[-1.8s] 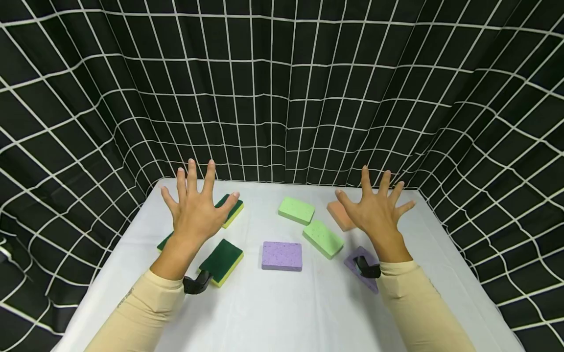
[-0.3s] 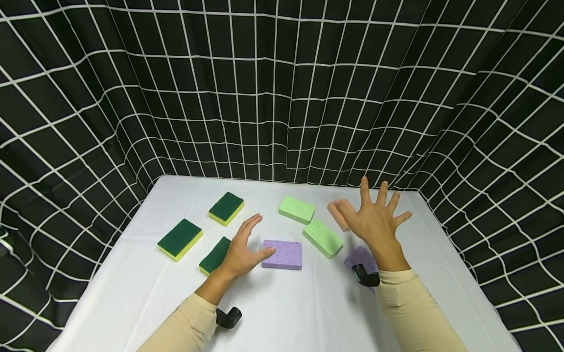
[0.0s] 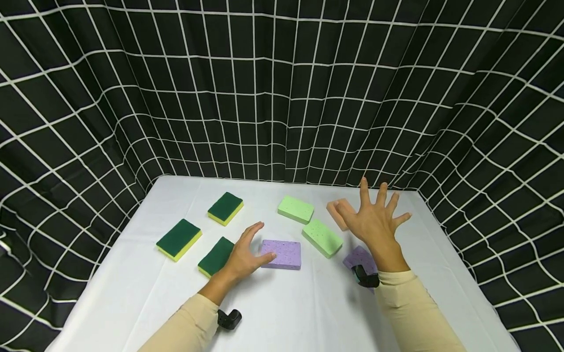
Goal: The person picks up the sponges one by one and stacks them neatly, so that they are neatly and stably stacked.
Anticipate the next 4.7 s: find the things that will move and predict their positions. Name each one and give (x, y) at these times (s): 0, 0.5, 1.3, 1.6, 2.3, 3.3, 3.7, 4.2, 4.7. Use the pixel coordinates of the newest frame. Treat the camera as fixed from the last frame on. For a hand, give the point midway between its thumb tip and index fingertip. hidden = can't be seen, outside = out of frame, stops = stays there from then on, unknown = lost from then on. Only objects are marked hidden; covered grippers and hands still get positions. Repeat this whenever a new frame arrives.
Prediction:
left hand: (275, 239) (277, 245) (274, 250) stops
right hand: (358, 189) (356, 191) (357, 193) (357, 194) (376, 191) (404, 234) (408, 250) (401, 260) (391, 265)

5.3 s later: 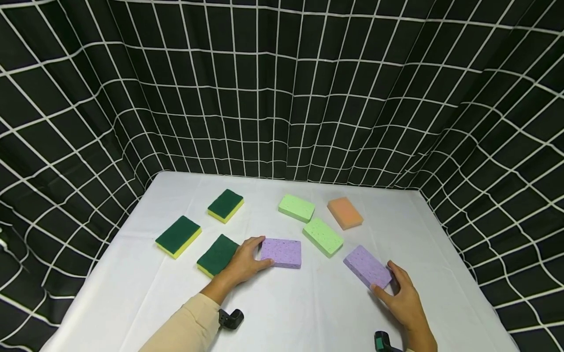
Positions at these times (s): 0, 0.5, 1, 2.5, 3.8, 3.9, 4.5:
purple sponge: (368, 268) (367, 268) (371, 265) (362, 229) (304, 231) (298, 233) (285, 243)
right hand: (385, 275) (386, 280) (392, 275) (391, 239) (328, 233) (321, 235) (306, 243)

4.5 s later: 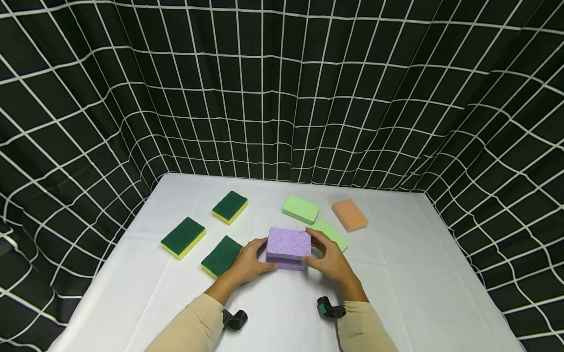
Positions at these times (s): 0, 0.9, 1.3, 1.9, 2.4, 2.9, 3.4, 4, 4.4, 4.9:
right hand: (310, 245) (308, 249) (308, 250) (308, 250) (308, 250) (308, 251) (310, 248) (332, 228) (352, 216) (369, 209)

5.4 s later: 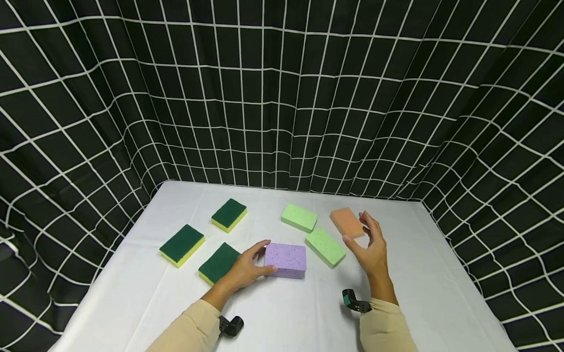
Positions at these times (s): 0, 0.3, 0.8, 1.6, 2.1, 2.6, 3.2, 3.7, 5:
light green sponge: (325, 247) (325, 247) (325, 247) (326, 246) (330, 244) (338, 237) (346, 231) (347, 227) (312, 235)
right hand: (360, 225) (355, 232) (348, 243) (342, 253) (348, 250) (357, 245) (367, 238) (370, 234) (335, 237)

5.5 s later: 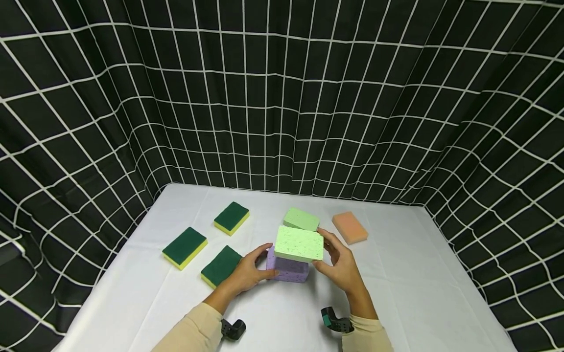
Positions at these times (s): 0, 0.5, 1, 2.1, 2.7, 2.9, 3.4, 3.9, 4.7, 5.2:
light green sponge: (299, 243) (292, 250) (290, 255) stops
right hand: (322, 247) (314, 250) (312, 254) (310, 256) (310, 256) (311, 256) (311, 256) (324, 245) (347, 215) (345, 207)

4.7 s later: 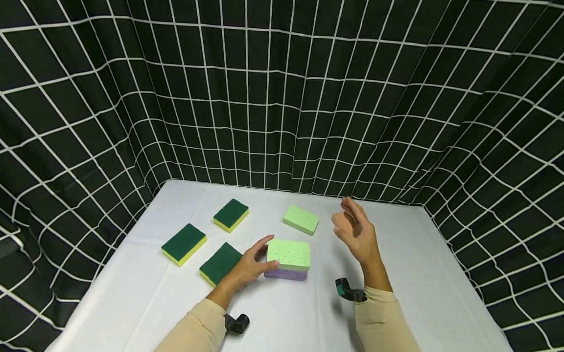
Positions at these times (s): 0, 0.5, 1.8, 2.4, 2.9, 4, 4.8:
light green sponge: (300, 220) (300, 220) (300, 220) (300, 220) (301, 219) (318, 214) (323, 208)
right hand: (347, 215) (345, 206) (325, 218) (319, 223) (319, 223) (338, 217) (346, 214)

